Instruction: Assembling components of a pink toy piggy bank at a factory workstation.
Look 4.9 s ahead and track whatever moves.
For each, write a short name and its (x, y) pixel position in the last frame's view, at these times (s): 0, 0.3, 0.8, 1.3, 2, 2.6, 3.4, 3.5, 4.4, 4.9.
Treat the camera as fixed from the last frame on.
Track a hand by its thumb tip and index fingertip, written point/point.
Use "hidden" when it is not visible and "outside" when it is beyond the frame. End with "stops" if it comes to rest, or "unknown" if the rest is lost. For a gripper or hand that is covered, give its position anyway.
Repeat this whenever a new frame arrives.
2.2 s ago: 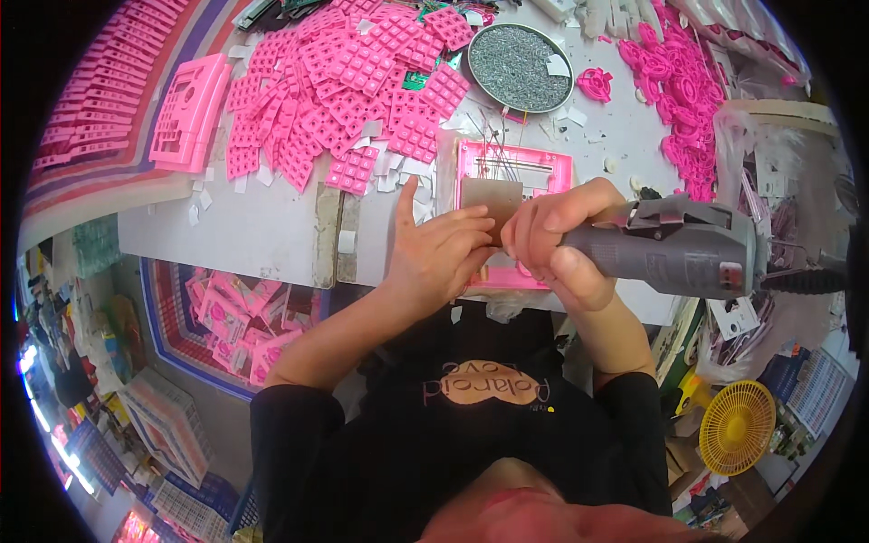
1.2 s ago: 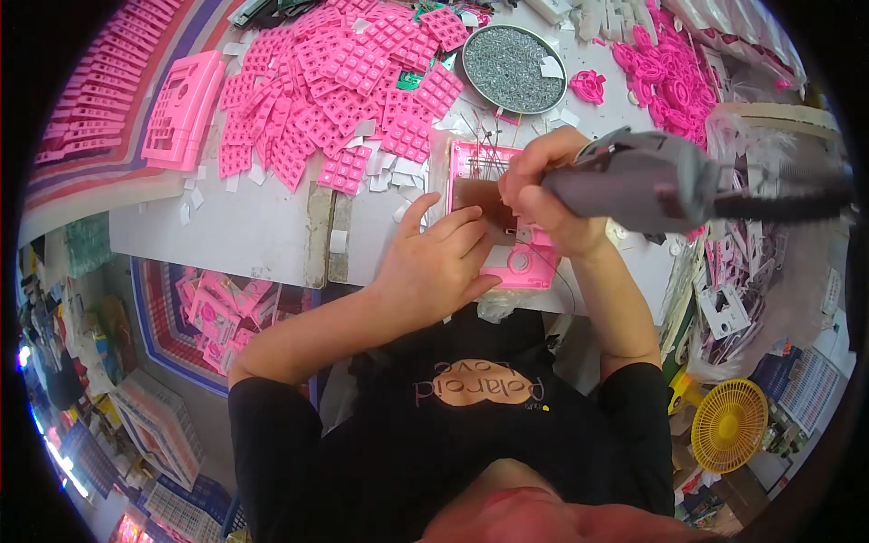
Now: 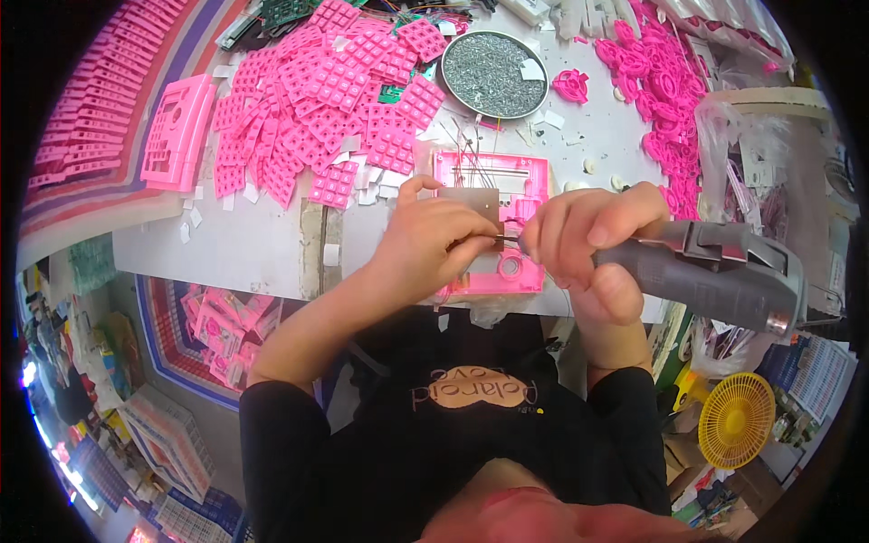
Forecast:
grey electric screwdriver: (693, 271) (695, 264) (664, 234) (603, 269) (638, 271) (582, 200) (680, 103) stops
small brown circuit board: hidden hidden (460, 280) (460, 280) (460, 280) (460, 280) hidden hidden (462, 263) (457, 261)
left hand: (490, 240)/(489, 236) (494, 238)/(490, 232) (469, 71)/(461, 67) (482, 68)/(478, 72) (459, 254)/(458, 246) (440, 314)/(434, 281) (455, 280)/(449, 270) (457, 279)/(450, 270) (453, 272)/(450, 264) (446, 268)/(445, 259)
right hand: (607, 278)/(605, 219) (602, 272)/(610, 221) (560, 238)/(562, 195) (486, 272)/(502, 249) (529, 287)/(525, 237) (447, 208)/(464, 183) (527, 195)/(559, 120) (530, 208)/(555, 143) (468, 256)/(469, 244) (470, 259)/(474, 243)

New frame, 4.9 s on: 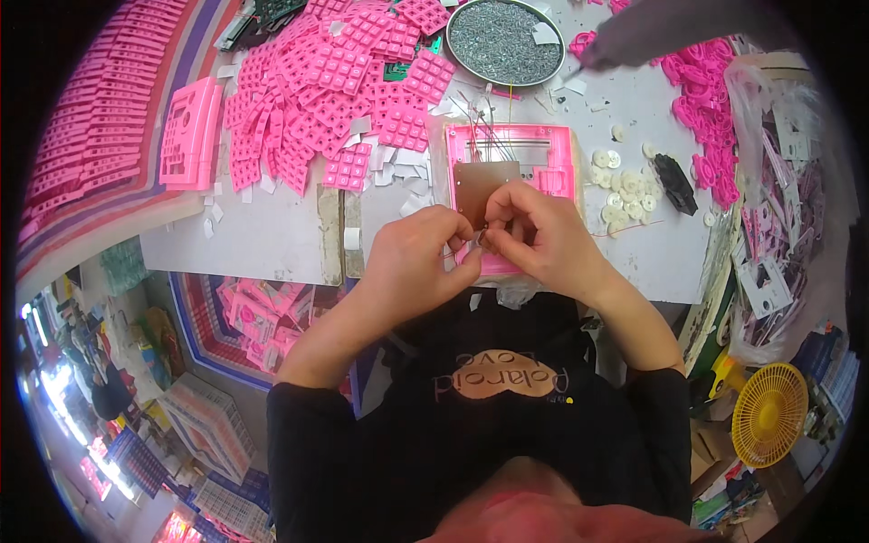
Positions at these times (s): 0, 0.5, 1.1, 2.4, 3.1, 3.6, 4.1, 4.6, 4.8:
left hand: (467, 247)/(466, 237) (467, 251)/(468, 242) (470, 252)/(468, 245) (470, 255)/(472, 249) (475, 257)/(476, 252) (473, 240)/(474, 237) (473, 239)/(476, 231) (476, 233)/(477, 223) (442, 190)/(433, 175)
right hand: (492, 237)/(495, 220) (493, 241)/(497, 225) (492, 243)/(499, 229) (495, 252)/(499, 236) (499, 255)/(497, 239) (497, 267)/(495, 255) (502, 259)/(493, 247) (505, 273)/(491, 252) (504, 265)/(490, 235)

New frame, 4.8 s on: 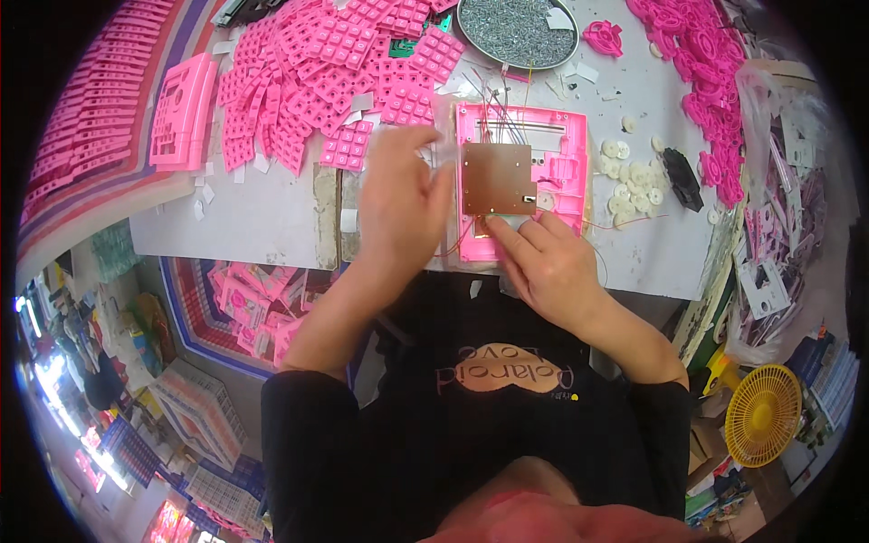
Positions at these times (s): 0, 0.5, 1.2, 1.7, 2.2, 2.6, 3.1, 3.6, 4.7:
bunch of thin circuit board wires: (496, 118) (496, 118) (496, 118) (496, 118) (496, 118) (496, 118) (507, 119) (510, 108) (516, 134)
thin red wire: (458, 239) (451, 218) (508, 235) (539, 250) (539, 254) (545, 255) (530, 248) (514, 241) (514, 241)
left hand: (447, 173)/(439, 158) (432, 223)/(425, 220) (499, 246)/(500, 237) (511, 269)/(523, 257) (505, 266)/(517, 256) (507, 273)/(536, 256) (510, 277)/(552, 259) (488, 111)/(472, 99) (510, 145)/(521, 115)
right hand: (508, 253)/(495, 223) (506, 255)/(487, 223) (521, 250)/(524, 227) (560, 269)/(562, 262) (553, 269)/(556, 260) (567, 269)/(563, 256) (524, 138)/(538, 131) (527, 130)/(530, 129) (530, 140)/(533, 120)

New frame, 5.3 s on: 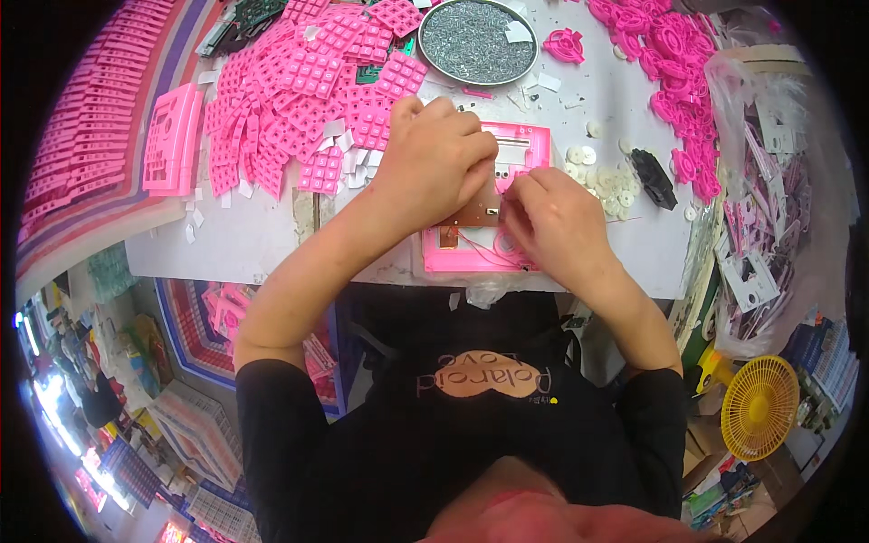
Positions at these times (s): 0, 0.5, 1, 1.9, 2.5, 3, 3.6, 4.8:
left hand: (485, 162)/(484, 158) (491, 154)/(482, 145) (493, 159)/(481, 148) (489, 159)/(484, 150) (487, 155)/(480, 150) (495, 150)/(493, 140) (487, 164)/(480, 153) (471, 185)/(470, 176)
right hand: (511, 208)/(519, 201) (520, 197)/(520, 189) (507, 171)/(515, 163) (516, 200)/(509, 184) (511, 197)/(505, 176) (514, 207)/(500, 174) (498, 160)/(498, 150) (500, 205)/(493, 168)

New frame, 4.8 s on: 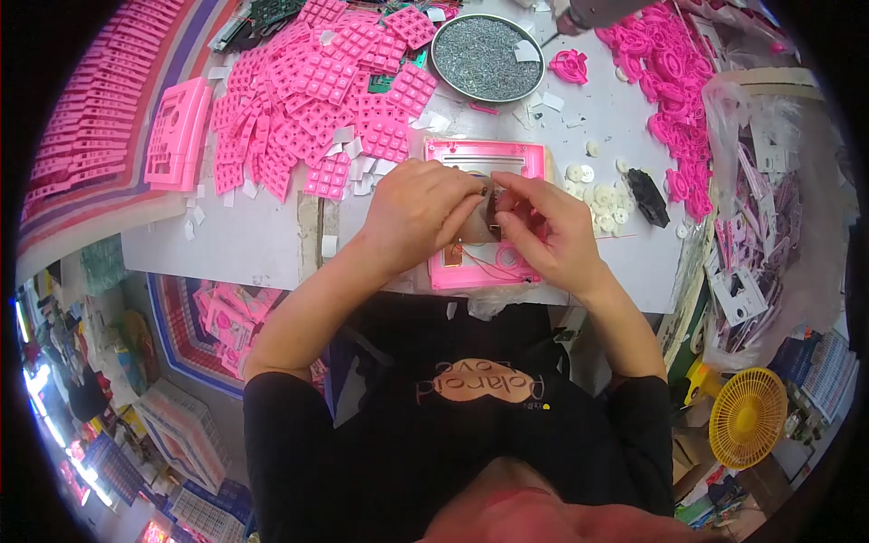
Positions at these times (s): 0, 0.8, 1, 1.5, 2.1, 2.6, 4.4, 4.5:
grey electric screwdriver: (611, 10) (611, 10) (611, 10) (611, 10) (611, 10) (611, 10) (727, 36) (721, 39)
bunch of thin circuit board wires: (486, 189) (473, 184) (478, 181) (462, 176) (456, 171) (475, 179) (437, 183) (437, 183)
left hand: (474, 199)/(474, 190) (461, 191)/(461, 185) (459, 191)/(462, 185) (446, 181)/(448, 175) (447, 174)/(447, 167) (461, 196)/(462, 185) (508, 73)/(489, 66) (507, 73)/(488, 65)
right hand: (501, 220)/(497, 183) (510, 224)/(514, 206) (518, 212)/(517, 196) (601, 11)/(612, 7) (492, 233)/(478, 183) (507, 218)/(499, 175) (700, 30)/(701, 9) (690, 30)/(690, 7)

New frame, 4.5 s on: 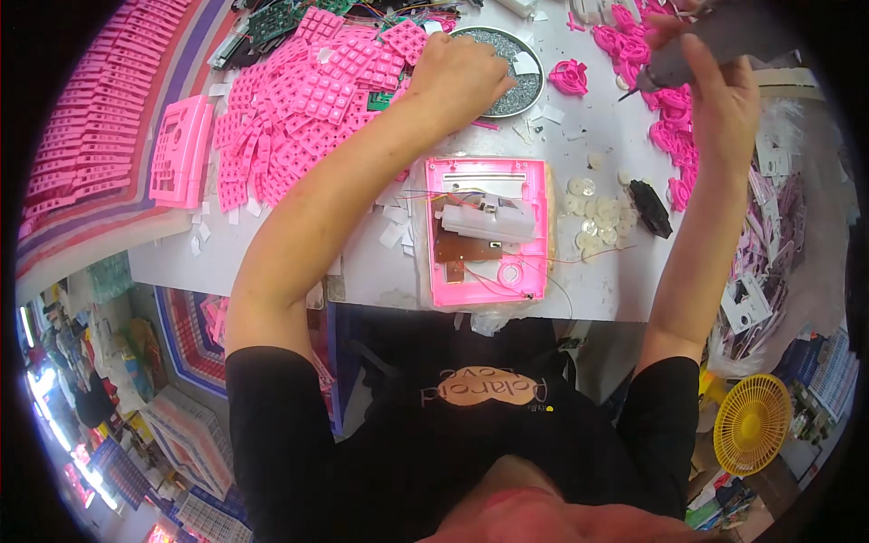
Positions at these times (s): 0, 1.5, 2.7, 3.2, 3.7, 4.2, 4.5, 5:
grey electric screwdriver: (720, 43) (669, 247) (629, 288) (685, 18) (685, 18) (685, 18) (685, 18) (675, 45)
white plastic motor module: (487, 221) (484, 225) (478, 219) (498, 206) (494, 183) (485, 187) (492, 182) (484, 182)
left hand: (505, 85)/(486, 78) (478, 252)/(470, 213) (484, 249)/(471, 223) (476, 246)/(454, 193) (474, 243)/(459, 179) (463, 239)/(457, 175) (464, 229)/(463, 176) (491, 77)/(481, 77)
right hand: (689, 37)/(687, 11) (515, 250)/(530, 187) (464, 255)/(480, 226) (526, 231)/(507, 189) (515, 176)/(524, 145) (509, 199)/(508, 174) (528, 187)/(524, 146) (619, 98)/outside

